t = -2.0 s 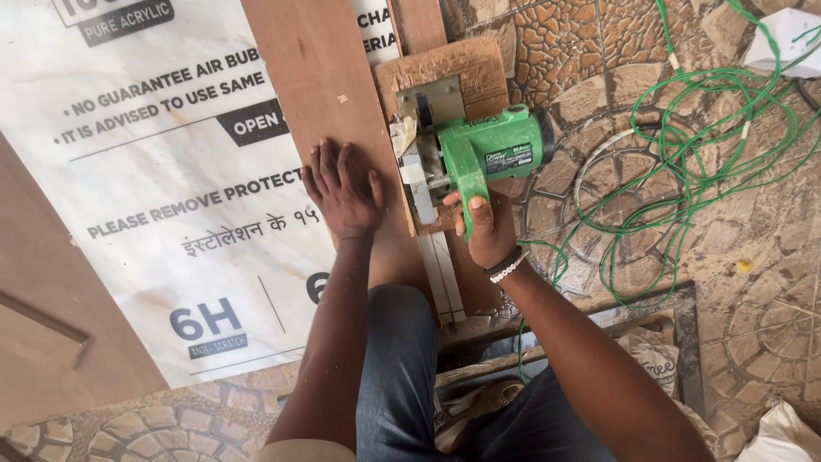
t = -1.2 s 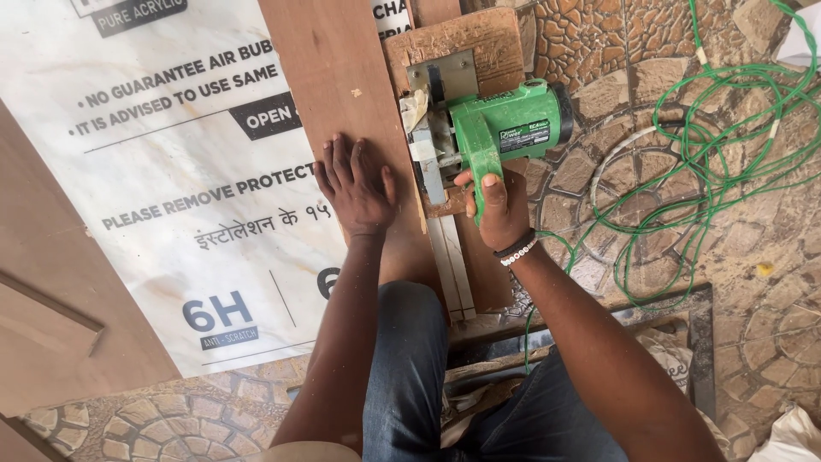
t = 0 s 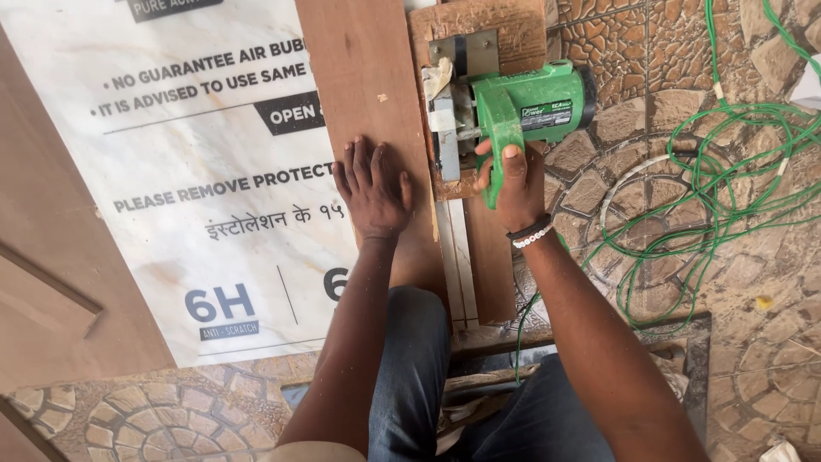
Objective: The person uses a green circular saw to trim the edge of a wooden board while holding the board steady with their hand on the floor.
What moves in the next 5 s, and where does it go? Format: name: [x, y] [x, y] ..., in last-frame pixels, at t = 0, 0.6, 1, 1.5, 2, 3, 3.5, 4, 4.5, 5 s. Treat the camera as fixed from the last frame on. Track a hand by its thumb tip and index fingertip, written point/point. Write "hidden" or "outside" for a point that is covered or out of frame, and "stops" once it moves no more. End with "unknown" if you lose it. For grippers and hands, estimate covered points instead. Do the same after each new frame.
green circular saw: [495, 103] [492, 86] [489, 64] [485, 63] [487, 63] [496, 67] [494, 67] [490, 54] [490, 49] [488, 44]
left hand: [404, 173]/[378, 143] [373, 110]/[339, 96] [360, 70]/[328, 67] [362, 69]/[326, 65] [366, 76]/[328, 71] [444, 2]/outside [506, 161]/[531, 119] [498, 167]/[515, 121] [541, 114]/[535, 108] [547, 122]/[534, 111]
right hand: [517, 148]/[480, 150] [512, 139]/[480, 157] [508, 129]/[477, 155] [503, 126]/[472, 152] [503, 134]/[474, 152] [495, 124]/[478, 141] [469, 158]/[474, 130] [469, 165]/[486, 130] [475, 151]/[482, 121] [474, 145]/[477, 120]

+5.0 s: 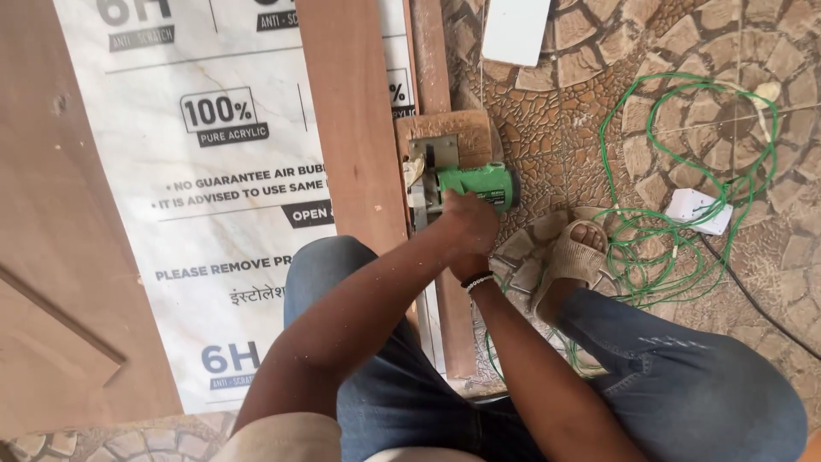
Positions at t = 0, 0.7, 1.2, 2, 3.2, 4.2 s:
green circular saw: [453, 178] [452, 172] [454, 167] [453, 159] [451, 150] [449, 145]
left hand: [486, 241]/[479, 231] [490, 228]/[491, 214] [494, 227]/[486, 215] [489, 214]/[481, 205] [493, 203]/[482, 174] [388, 86]/[347, 70]
right hand: [444, 237]/[447, 218] [440, 230]/[445, 214] [437, 225]/[443, 210] [437, 220]/[443, 202] [435, 215]/[444, 196] [439, 194]/[438, 190]

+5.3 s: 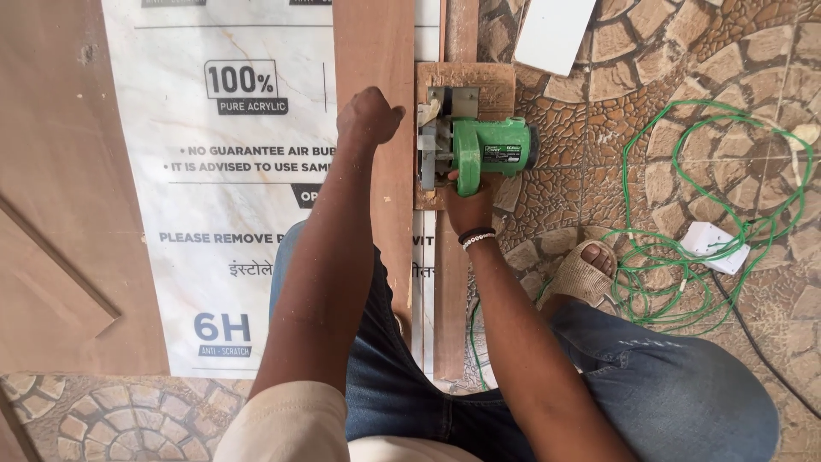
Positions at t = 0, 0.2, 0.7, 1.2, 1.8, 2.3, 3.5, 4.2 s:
green circular saw: [467, 139] [468, 140] [467, 136] [468, 130] [468, 125] [469, 116] [468, 97] [468, 83]
left hand: [402, 110]/[378, 108] [405, 109]/[380, 102] [444, 80]/[420, 65] [599, 357]/[655, 371] outside [381, 53]/[346, 29] stops
right hand: [450, 185]/[451, 180] [450, 180]/[452, 177] [450, 179]/[450, 172] [454, 177]/[456, 170] [451, 169]/[451, 161] [451, 168]/[450, 159] [450, 151]/[451, 140] [447, 141]/[450, 131]

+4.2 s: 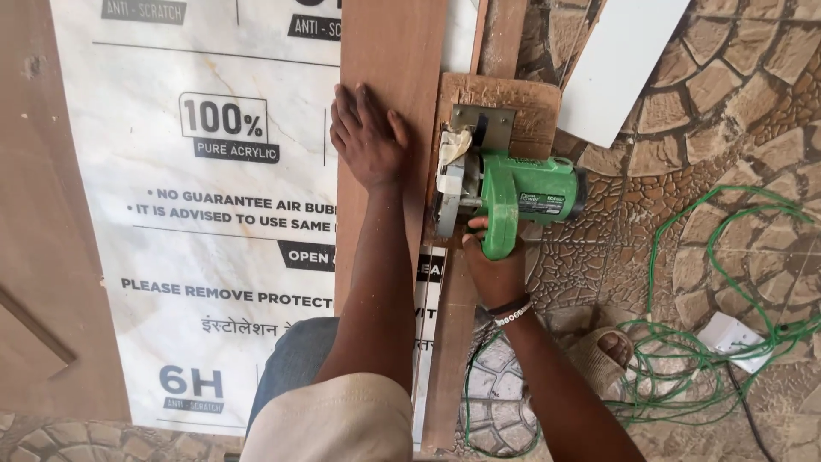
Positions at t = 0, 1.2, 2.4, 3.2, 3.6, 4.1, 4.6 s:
green circular saw: [499, 173] [504, 153] [509, 134] [512, 117] [514, 111] [516, 105] [517, 96]
right hand: [467, 238]/[471, 227] [474, 214]/[477, 203] [476, 197]/[482, 182] [482, 182]/[485, 169] [483, 176]/[485, 162] [483, 169]/[487, 153] [485, 163]/[487, 147]

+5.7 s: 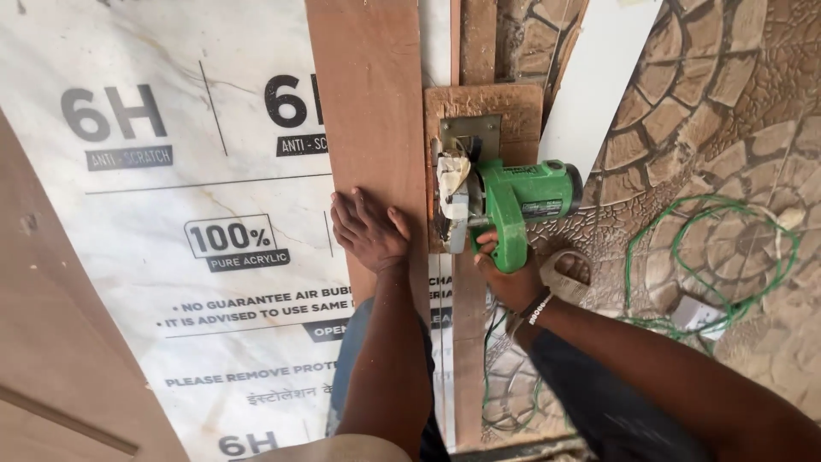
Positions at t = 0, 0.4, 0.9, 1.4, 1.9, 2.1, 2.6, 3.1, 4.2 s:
green circular saw: [495, 180] [501, 177] [501, 173] [499, 166] [496, 160] [497, 159] [497, 156] [498, 149] [498, 134]
left hand: [387, 206]/[351, 188] [391, 209]/[355, 193] [390, 208]/[355, 191] [388, 205]/[351, 191] [344, 163]/[321, 170] stops
right hand: [479, 255]/[481, 239] [482, 252]/[485, 234] [476, 248]/[481, 231] [478, 245]/[481, 228] [477, 238]/[481, 225] [478, 235]/[482, 224] [477, 231]/[481, 218] [476, 224]/[480, 212] [476, 208]/[479, 198]

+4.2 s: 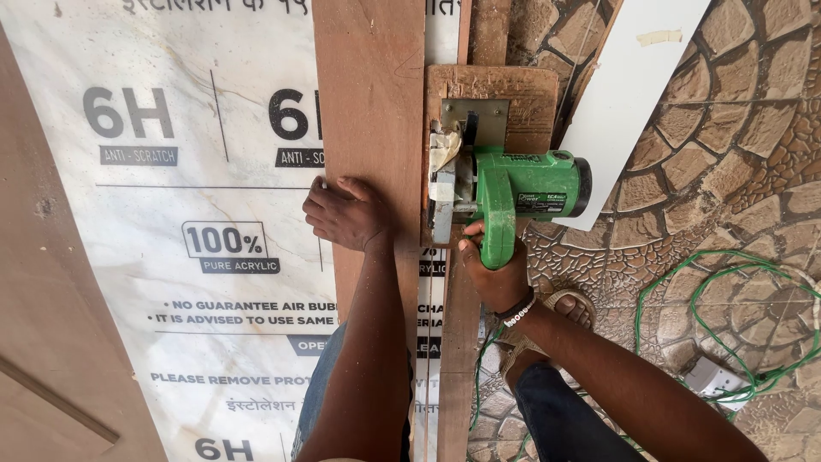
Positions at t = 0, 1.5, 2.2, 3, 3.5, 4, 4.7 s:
green circular saw: [495, 169] [497, 147] [499, 140] [500, 128] [500, 121] [501, 114] [503, 105]
right hand: [464, 243]/[469, 232] [465, 222]/[471, 211] [466, 213]/[472, 203] [467, 202]/[473, 192] [467, 194]/[474, 183] [468, 189]/[476, 176] [469, 178]/[474, 167]

